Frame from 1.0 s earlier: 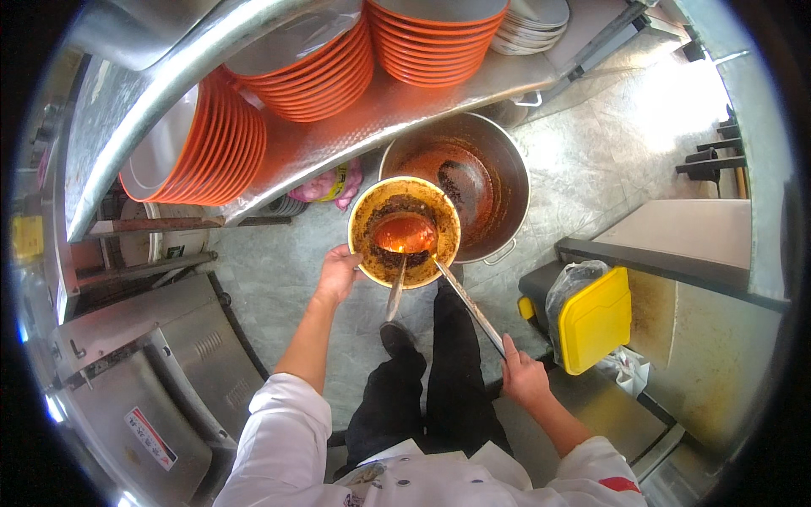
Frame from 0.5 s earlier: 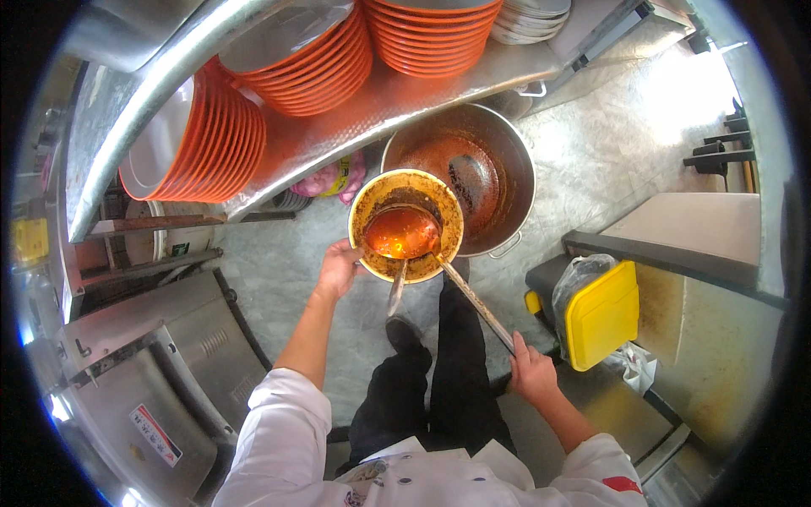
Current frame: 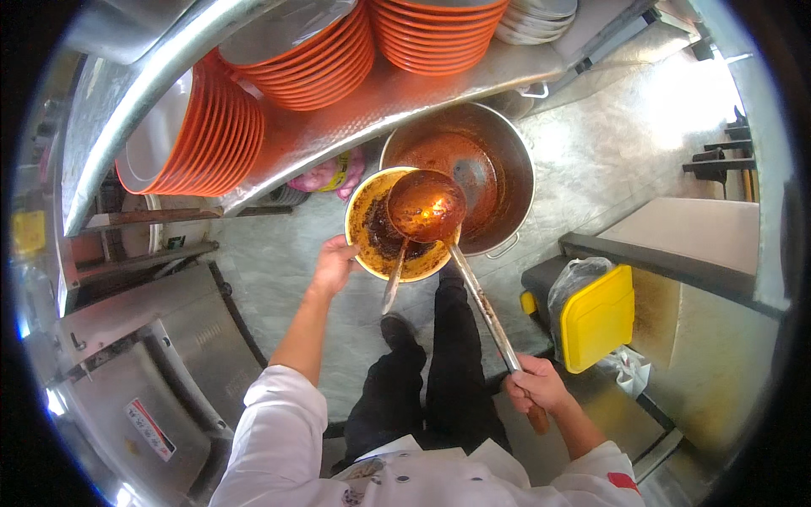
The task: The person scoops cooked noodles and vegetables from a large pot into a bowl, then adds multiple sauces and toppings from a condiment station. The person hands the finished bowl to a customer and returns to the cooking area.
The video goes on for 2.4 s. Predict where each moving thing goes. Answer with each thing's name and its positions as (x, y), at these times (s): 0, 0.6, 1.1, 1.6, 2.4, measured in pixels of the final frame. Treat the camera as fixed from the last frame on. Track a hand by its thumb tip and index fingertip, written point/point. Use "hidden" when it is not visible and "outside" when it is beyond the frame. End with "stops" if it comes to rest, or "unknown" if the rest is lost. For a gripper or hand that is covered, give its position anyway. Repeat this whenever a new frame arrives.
long metal ladle: (461, 264) (486, 174) (491, 175) (490, 203) (472, 219)
right hand: (515, 377)/(501, 356) (521, 223)/(513, 196) (516, 216)/(511, 194) (513, 246)/(507, 224) (489, 261)/(488, 242)

